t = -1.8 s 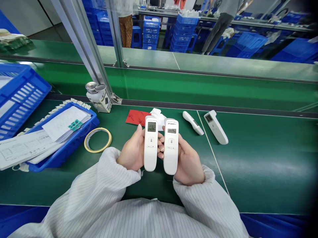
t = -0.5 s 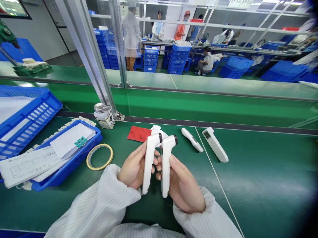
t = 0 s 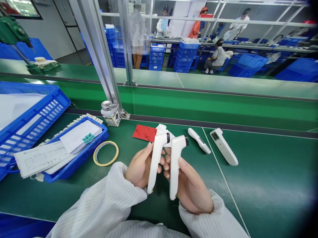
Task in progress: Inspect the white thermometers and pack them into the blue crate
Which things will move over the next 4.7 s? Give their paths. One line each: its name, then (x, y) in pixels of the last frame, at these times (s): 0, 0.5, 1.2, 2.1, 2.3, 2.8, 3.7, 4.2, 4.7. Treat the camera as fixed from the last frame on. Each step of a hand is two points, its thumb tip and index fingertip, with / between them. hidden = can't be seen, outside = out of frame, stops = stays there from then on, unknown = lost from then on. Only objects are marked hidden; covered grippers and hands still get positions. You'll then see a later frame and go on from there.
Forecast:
white infrared thermometer: (156, 161) (156, 159) (155, 158) (150, 161) (150, 164) (151, 165) (153, 156) (149, 154) (156, 153)
white infrared thermometer: (175, 165) (179, 161) (176, 161) (174, 167) (173, 169) (172, 169) (176, 156) (180, 167) (185, 171)
left hand: (153, 142)/(163, 152) (152, 142)/(170, 149) (150, 142)/(169, 150) (147, 139)/(161, 157) (148, 141)/(163, 165) (153, 142)/(167, 152) (147, 141)/(150, 141) (151, 140)/(148, 135) (164, 148)/(153, 135)
right hand: (179, 156)/(168, 154) (188, 150)/(171, 148) (191, 149)/(169, 147) (173, 173)/(184, 141) (169, 176)/(186, 142) (167, 172)/(185, 141) (176, 143)/(166, 139) (178, 143)/(166, 150) (185, 147)/(173, 156)

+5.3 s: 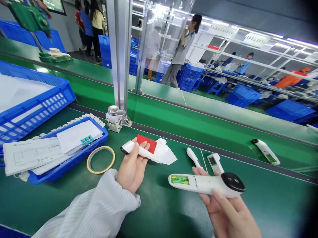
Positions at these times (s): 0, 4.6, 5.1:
white infrared thermometer: (266, 151) (204, 126) (194, 137)
right hand: (211, 185)/(210, 169) (205, 130)/(200, 130) (188, 157)/(179, 153)

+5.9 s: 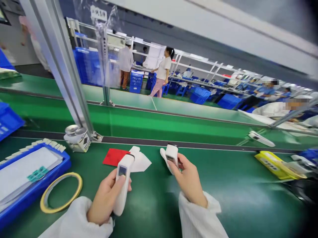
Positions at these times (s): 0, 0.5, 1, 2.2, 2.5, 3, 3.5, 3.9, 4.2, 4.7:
white infrared thermometer: (172, 159) (136, 175) (138, 181) (131, 187) (133, 188) (134, 188) (133, 188) (132, 187) (131, 189) (127, 190)
white infrared thermometer: (122, 183) (128, 175) (120, 183) (118, 187) stops
left hand: (126, 172)/(129, 178) (129, 182)/(129, 171) (123, 168)/(127, 174) (118, 166)/(131, 173) (118, 167)/(131, 177) (119, 167)/(131, 177) (119, 166)/(131, 175) (117, 167)/(125, 175) (118, 167)/(128, 172) (117, 167)/(128, 175)
right hand: (169, 160)/(169, 156) (136, 186)/(133, 179) (145, 174)/(137, 180) (148, 165)/(129, 173) (148, 166)/(130, 176) (148, 166)/(129, 175) (147, 167)/(130, 170) (144, 170)/(130, 177) (138, 175)/(129, 168) (137, 176)/(128, 173)

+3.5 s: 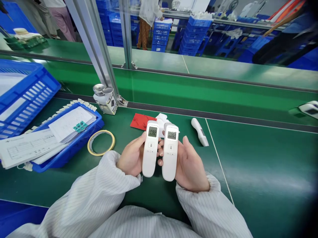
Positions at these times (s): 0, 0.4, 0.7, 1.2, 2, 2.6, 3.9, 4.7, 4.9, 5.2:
white infrared thermometer: (170, 152) (170, 152) (170, 153) (169, 153) (173, 151) (172, 149) (171, 155) (175, 146) (178, 154) (183, 161)
left hand: (149, 130)/(163, 140) (147, 130)/(156, 139) (148, 130)/(158, 136) (147, 130)/(159, 139) (146, 130)/(164, 135) (146, 129)/(154, 137) (147, 133)/(158, 142) (150, 133)/(155, 131) (155, 136)/(154, 127) (165, 148)/(157, 130)
right hand: (182, 135)/(161, 135) (177, 137)/(161, 142) (172, 141)/(161, 133) (172, 141)/(160, 137) (189, 135)/(169, 139) (179, 145)/(172, 128) (173, 148)/(177, 128) (176, 139)/(166, 132) (180, 142)/(171, 135) (186, 142)/(173, 145)

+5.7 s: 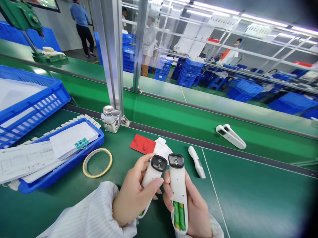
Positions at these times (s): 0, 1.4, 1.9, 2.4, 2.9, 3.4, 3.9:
white infrared thermometer: (178, 192) (180, 198) (180, 195) (181, 196) (179, 195) (174, 187) (169, 178)
white infrared thermometer: (152, 182) (145, 197) (151, 170) (153, 166) (144, 178) (141, 181) (137, 155)
left hand: (162, 178)/(156, 156) (150, 169)/(154, 168) (153, 174)/(144, 146) (155, 175)/(156, 154) (144, 156)/(152, 155) (146, 157)/(145, 155) (127, 149)/(125, 141)
right hand: (183, 171)/(170, 175) (185, 178)/(173, 180) (183, 168)/(173, 166) (183, 169)/(173, 164) (183, 169)/(168, 159) (177, 181)/(176, 165) (182, 180)/(177, 173)

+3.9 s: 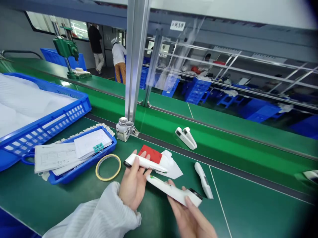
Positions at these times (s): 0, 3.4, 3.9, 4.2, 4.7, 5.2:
white infrared thermometer: (184, 139) (214, 217) (180, 207) (174, 200) (175, 180) (176, 185)
white infrared thermometer: (190, 137) (199, 189) (198, 219) (193, 220) (192, 189) (195, 196)
right hand: (186, 193)/(182, 186) (211, 196)/(196, 188) (188, 191)/(174, 189) (185, 191)/(176, 181) (183, 196)/(180, 176) (184, 204)/(181, 182)

